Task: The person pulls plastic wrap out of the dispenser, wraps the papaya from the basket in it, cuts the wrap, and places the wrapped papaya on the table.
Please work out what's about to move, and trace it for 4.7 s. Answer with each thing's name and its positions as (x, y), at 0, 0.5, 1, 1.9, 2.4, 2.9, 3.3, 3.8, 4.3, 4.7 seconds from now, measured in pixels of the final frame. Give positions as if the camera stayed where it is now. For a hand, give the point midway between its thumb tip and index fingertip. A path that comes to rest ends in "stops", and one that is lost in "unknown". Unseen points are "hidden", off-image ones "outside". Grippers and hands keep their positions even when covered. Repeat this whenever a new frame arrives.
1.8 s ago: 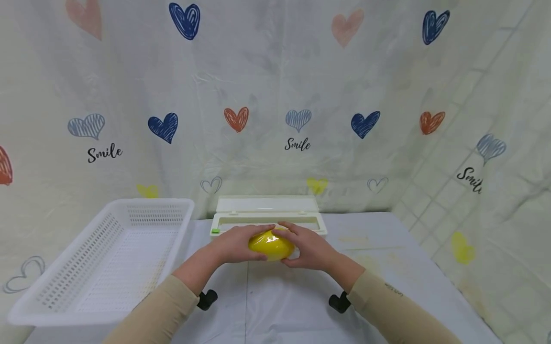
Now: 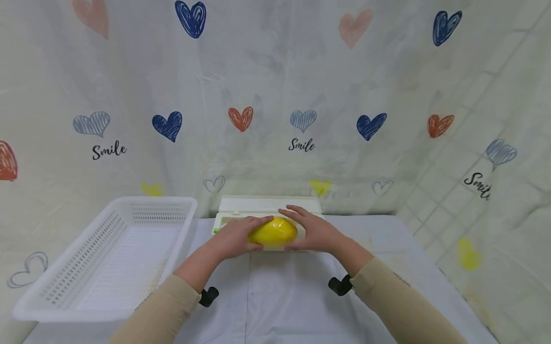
yellow papaya: (274, 232) (274, 231) (272, 231) (274, 220) (274, 208) (273, 198) (273, 192) (274, 186) (274, 188) (276, 213)
clear plastic wrap sheet: (275, 230) (274, 229) (273, 230) (274, 220) (274, 210) (273, 201) (273, 196) (274, 191) (274, 192) (276, 212)
left hand: (275, 235) (275, 232) (270, 234) (269, 222) (269, 209) (268, 199) (268, 193) (269, 187) (270, 189) (270, 215)
right hand: (288, 231) (289, 234) (289, 233) (292, 222) (291, 208) (291, 198) (291, 192) (292, 187) (294, 189) (295, 214)

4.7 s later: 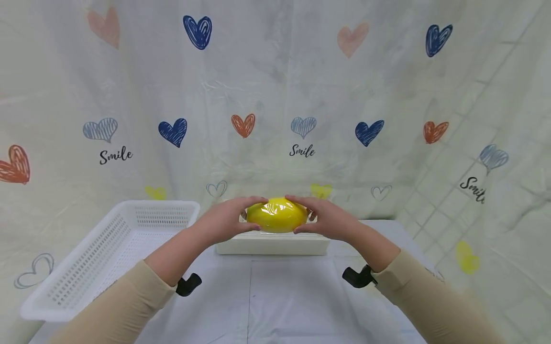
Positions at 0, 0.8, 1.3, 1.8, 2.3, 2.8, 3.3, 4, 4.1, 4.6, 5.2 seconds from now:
yellow papaya: (277, 215) (278, 254) (274, 251) (274, 249) (275, 237) (276, 218) (275, 205) (276, 194) (277, 192) (277, 188) (278, 224)
clear plastic wrap sheet: (277, 214) (278, 249) (274, 246) (274, 245) (274, 235) (275, 218) (275, 208) (275, 198) (276, 196) (277, 192) (279, 224)
left hand: (271, 217) (274, 259) (272, 253) (271, 250) (266, 238) (266, 219) (266, 205) (267, 192) (267, 191) (267, 187) (268, 224)
right hand: (296, 216) (294, 253) (293, 247) (298, 253) (301, 240) (302, 222) (301, 209) (304, 196) (304, 195) (306, 191) (307, 227)

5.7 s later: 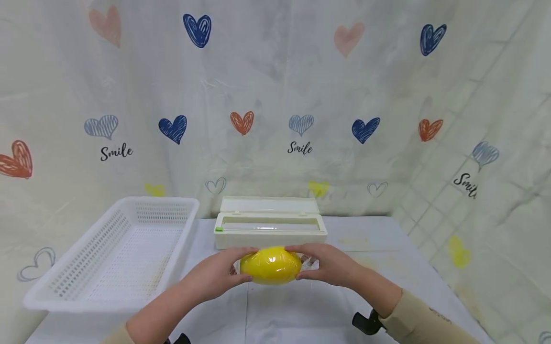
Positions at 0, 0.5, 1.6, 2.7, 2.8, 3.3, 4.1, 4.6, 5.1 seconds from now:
yellow papaya: (272, 265) (269, 276) stops
clear plastic wrap sheet: (273, 259) (269, 268) (269, 268) (262, 263) stops
green cutter slider: (219, 229) (219, 229) (219, 229) (219, 229) (219, 229) (218, 228) (221, 227) (232, 226) (245, 228)
left hand: (264, 267) (261, 278) (259, 271) (233, 227) stops
right hand: (297, 266) (290, 275) (287, 273) (249, 231) (245, 230) (228, 230) (228, 229) (238, 230) (251, 231)

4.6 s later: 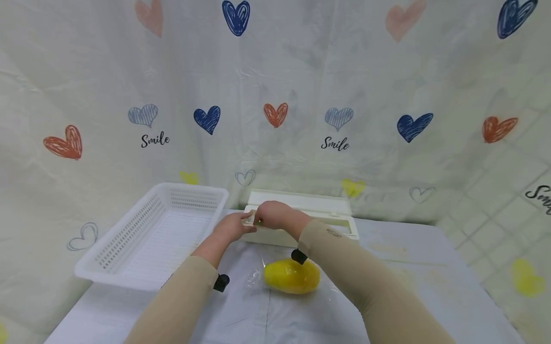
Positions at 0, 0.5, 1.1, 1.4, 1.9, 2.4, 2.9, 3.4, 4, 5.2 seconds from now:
clear plastic wrap sheet: (286, 267) (286, 267) (286, 267) (286, 267) (286, 267) (286, 267) (295, 265) (295, 266) (296, 270) (295, 283)
green cutter slider: (259, 222) (272, 225) (313, 231) (339, 232) hidden hidden hidden hidden hidden (354, 236)
left hand: (261, 222) (260, 222) (260, 221) (260, 222) (260, 222) (260, 223) (263, 227) (262, 236) (260, 245) (254, 283)
right hand: (265, 226) (278, 229) (319, 234) (342, 238) (360, 239) (347, 238) (347, 241) (350, 243) (354, 253) (359, 299)

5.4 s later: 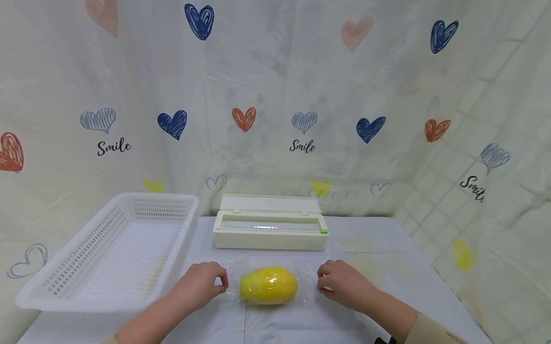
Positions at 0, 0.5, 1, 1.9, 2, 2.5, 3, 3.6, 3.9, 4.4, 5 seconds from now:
left hand: (230, 292) (233, 294) (239, 284) (240, 288) (242, 288) (256, 289) (263, 290) (263, 276) (253, 287) (261, 294) (270, 280)
right hand: (328, 294) (323, 297) (322, 295) (326, 277) (320, 278) (284, 278) (278, 283) (281, 283) (281, 282) (283, 279) (288, 277)

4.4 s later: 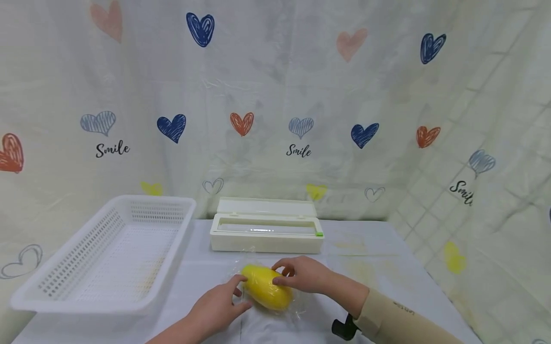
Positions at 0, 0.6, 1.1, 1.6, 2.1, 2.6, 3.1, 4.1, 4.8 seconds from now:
left hand: (257, 295) (267, 281) (269, 273) (267, 276) (268, 285) (268, 311) (271, 324) (268, 307) (272, 302)
right hand: (279, 280) (284, 278) (286, 277) (287, 278) (291, 278) (300, 297) (297, 323) (293, 308) (288, 297)

